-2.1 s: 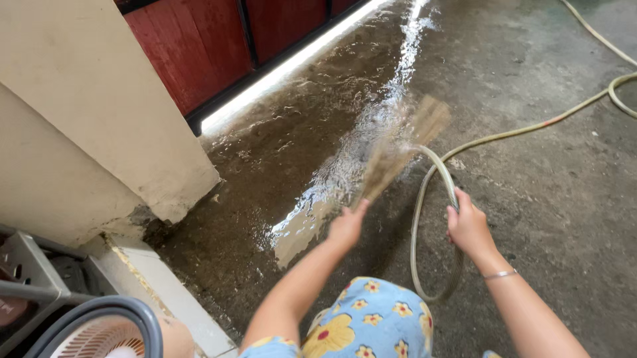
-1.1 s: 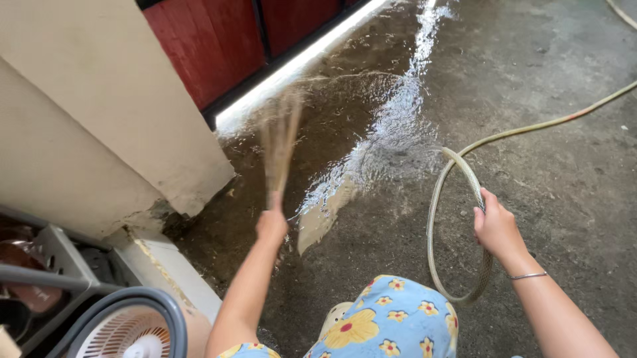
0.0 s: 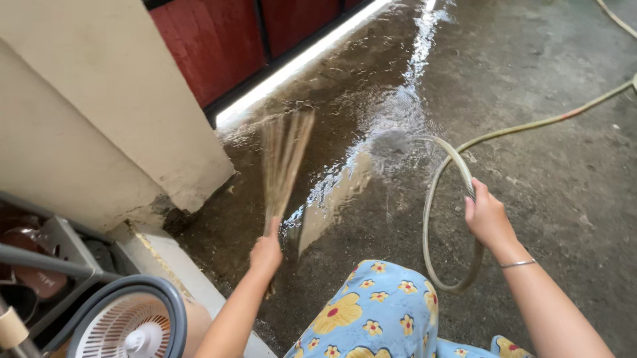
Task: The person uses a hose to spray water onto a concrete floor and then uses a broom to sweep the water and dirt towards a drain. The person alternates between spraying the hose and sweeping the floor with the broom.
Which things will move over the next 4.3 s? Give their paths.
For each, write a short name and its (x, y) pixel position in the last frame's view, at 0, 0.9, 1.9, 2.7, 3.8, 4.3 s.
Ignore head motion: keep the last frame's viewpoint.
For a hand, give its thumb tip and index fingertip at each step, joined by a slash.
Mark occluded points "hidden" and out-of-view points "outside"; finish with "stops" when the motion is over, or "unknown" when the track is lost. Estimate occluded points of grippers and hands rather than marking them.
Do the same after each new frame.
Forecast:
stick broom: (282, 177) (258, 158) (349, 106) (350, 135) (257, 244) (241, 263)
pale yellow garden hose: (445, 163) (430, 148) (413, 118) (438, 147) (431, 171) (442, 203)
left hand: (272, 246)/(272, 216) (268, 207)/(261, 188) (326, 163)/(334, 144) (325, 197)/(333, 176) (265, 303)/(259, 276) (236, 335)/(233, 305)
right hand: (467, 198)/(475, 178) (456, 201)/(460, 184) (442, 170)/(447, 155) (452, 186)/(458, 169) (434, 201)/(446, 185) (440, 208)/(454, 190)

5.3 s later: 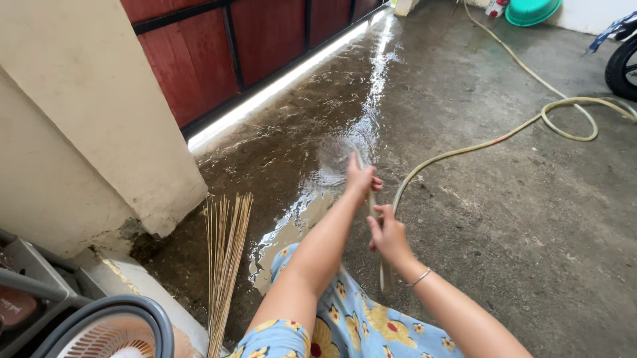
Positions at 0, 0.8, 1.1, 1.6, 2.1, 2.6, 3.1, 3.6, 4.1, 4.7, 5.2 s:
left hand: (370, 167)/(355, 151) (316, 167)/(315, 167) (324, 168)/(321, 167) (338, 169)/(337, 166) (339, 170)/(338, 166) (342, 172)/(339, 168) (348, 171)/(343, 166) (347, 170)/(344, 165) (349, 169)/(344, 164) (338, 171)/(333, 166) (323, 173)/(315, 171)
right hand: (370, 220)/(376, 210) (333, 249)/(341, 241) (337, 251)/(345, 243) (336, 255)/(345, 246) (333, 257)/(342, 248) (333, 257)/(342, 248) (341, 255)/(350, 246) stops

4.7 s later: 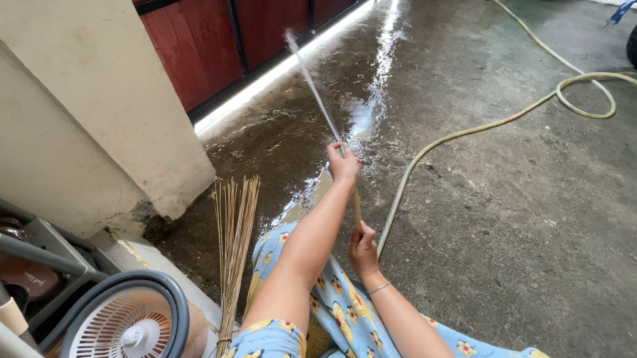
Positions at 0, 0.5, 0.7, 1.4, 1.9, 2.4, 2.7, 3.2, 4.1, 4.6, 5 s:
pale yellow garden hose: (414, 161) (420, 163) (422, 165) (429, 163) stops
left hand: (348, 150)/(342, 146) (332, 153)/(325, 151) (326, 152)/(317, 151) (329, 143)/(321, 139) (316, 142)/(308, 140) (303, 145)/(295, 143) (312, 143)/(305, 140) (316, 141)/(309, 138) (295, 151)/(288, 150) (336, 145)/(328, 141) (343, 145)/(337, 140)
right hand: (354, 233)/(363, 224) (351, 232)/(360, 223) (351, 231)/(359, 222) (343, 229)/(351, 221) (339, 227)/(348, 219) (331, 228)/(340, 220) (331, 229)/(340, 220) (333, 228)/(342, 219) (329, 225)/(337, 218) (335, 231)/(345, 222) (335, 234)/(346, 226)

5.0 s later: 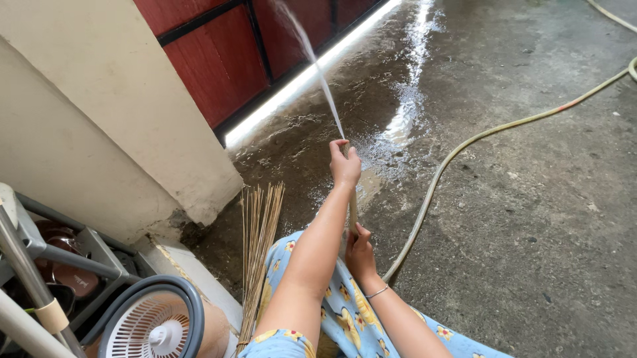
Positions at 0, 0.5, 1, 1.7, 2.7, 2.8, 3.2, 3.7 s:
pale yellow garden hose: (444, 163) (431, 164) (426, 161) stops
left hand: (352, 148)/(347, 144) (374, 150)/(367, 143) (372, 148)/(365, 142) (364, 146)/(356, 140) (360, 147)/(352, 141) (363, 148)/(355, 142) (371, 153)/(363, 147) (364, 155)/(357, 150)
right hand: (348, 236)/(358, 228) (359, 237)/(369, 229) (361, 234)/(371, 227) (358, 233)/(367, 227) (356, 236)/(366, 228) stops

